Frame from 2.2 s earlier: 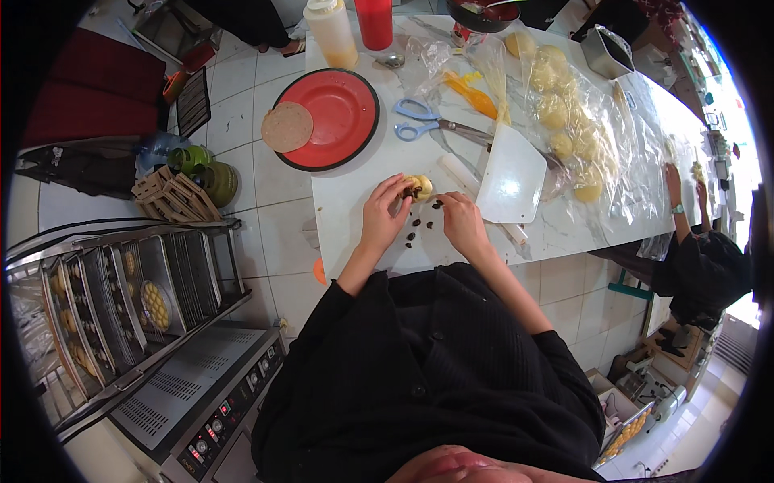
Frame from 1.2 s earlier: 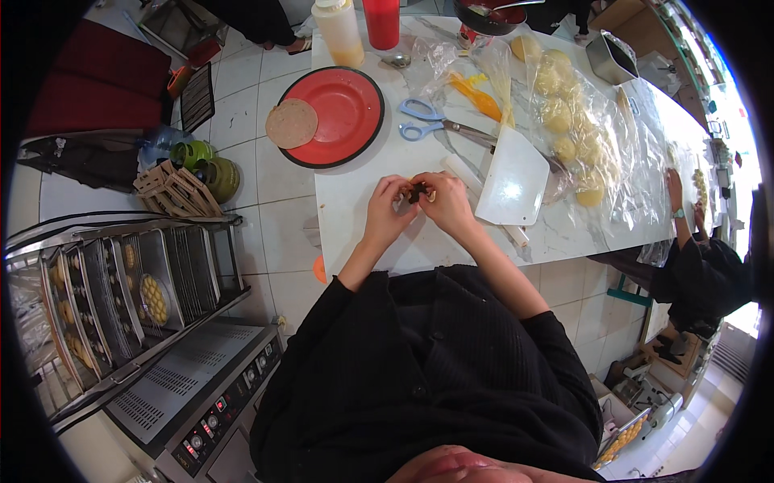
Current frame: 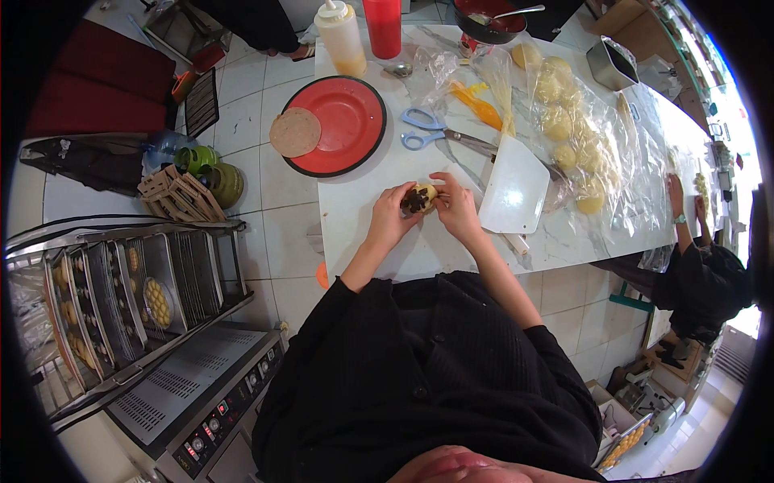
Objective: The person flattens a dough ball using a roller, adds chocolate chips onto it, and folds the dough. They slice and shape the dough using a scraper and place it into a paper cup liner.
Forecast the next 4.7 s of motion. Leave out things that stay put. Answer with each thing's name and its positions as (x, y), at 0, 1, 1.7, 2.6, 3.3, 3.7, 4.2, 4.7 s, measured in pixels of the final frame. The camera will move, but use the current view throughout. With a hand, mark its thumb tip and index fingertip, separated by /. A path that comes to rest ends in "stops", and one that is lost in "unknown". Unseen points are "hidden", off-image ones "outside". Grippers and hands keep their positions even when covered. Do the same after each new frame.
left hand: (418, 212)/(415, 179) (420, 208)/(419, 180) (420, 211)/(418, 185) (403, 202)/(404, 190) (408, 196)/(409, 187) (406, 192)/(400, 181) (400, 198)/(404, 179) (364, 211)/(372, 180)
right hand: (436, 198)/(430, 183) (434, 194)/(432, 187) (428, 190)/(430, 183) (436, 197)/(430, 181) (423, 196)/(424, 186) (427, 198)/(430, 177) (428, 211)/(429, 177) (471, 210)/(475, 198)

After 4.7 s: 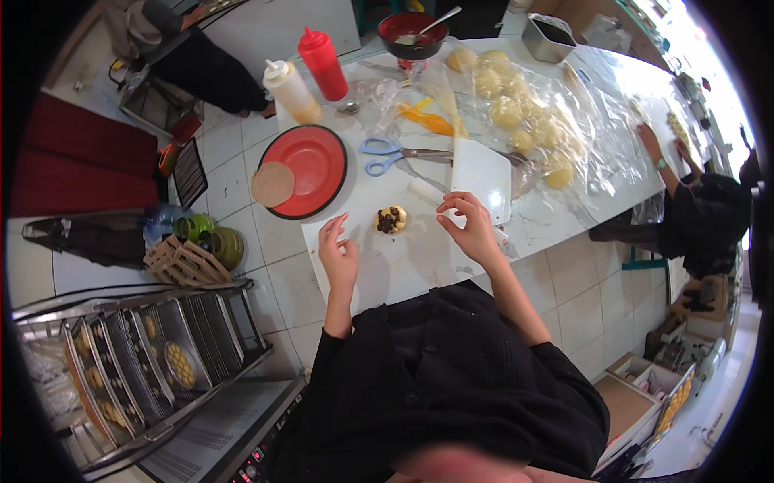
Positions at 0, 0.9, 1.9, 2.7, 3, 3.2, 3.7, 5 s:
left hand: (347, 241)/(347, 211) (358, 304)/(350, 286) (341, 420)/(329, 415) (361, 408)/(354, 401) (429, 442)/(430, 439) stops
right hand: (441, 215)/(442, 204) (547, 265)/(524, 261) (422, 314)/(415, 315) (350, 271)/(355, 264) (354, 216)/(350, 210) (356, 217)/(355, 216) (364, 212)/(366, 210) (362, 217)/(363, 218)

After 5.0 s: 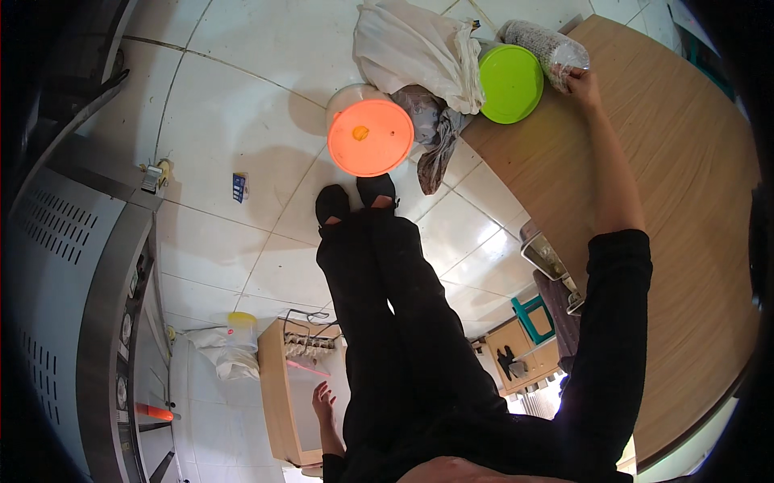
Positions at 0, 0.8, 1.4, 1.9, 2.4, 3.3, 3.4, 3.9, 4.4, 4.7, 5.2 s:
shaped dough bun with chocolate chips: (687, 410) (687, 410) (687, 410) (687, 410) (687, 410) (697, 364) (697, 372) (663, 444) (655, 437) (653, 443) (642, 451)
white paper cup liner: hidden hidden (583, 72) (619, 86) outside (639, 439) (646, 427) (666, 390) (662, 405) (656, 415) (644, 427)
left hand: (328, 390)/(324, 379) (327, 392)/(324, 378) (323, 389)/(319, 374) (283, 365)/(273, 350) outside/(471, 456) (650, 457)/(658, 427) (657, 444)/(663, 416) (683, 400)/(689, 373) (676, 414)/(680, 392) (670, 424)/(674, 404) (650, 433)/(670, 411)
right hand: (558, 69)/(553, 68) (557, 64)/(558, 63) (594, 82)/(601, 77) (613, 90)/(614, 91) outside (693, 345)/(708, 336) (694, 354)/(705, 344) (660, 425)/(675, 423) (649, 426)/(671, 427) (653, 427)/(668, 425) (644, 434)/(651, 433)

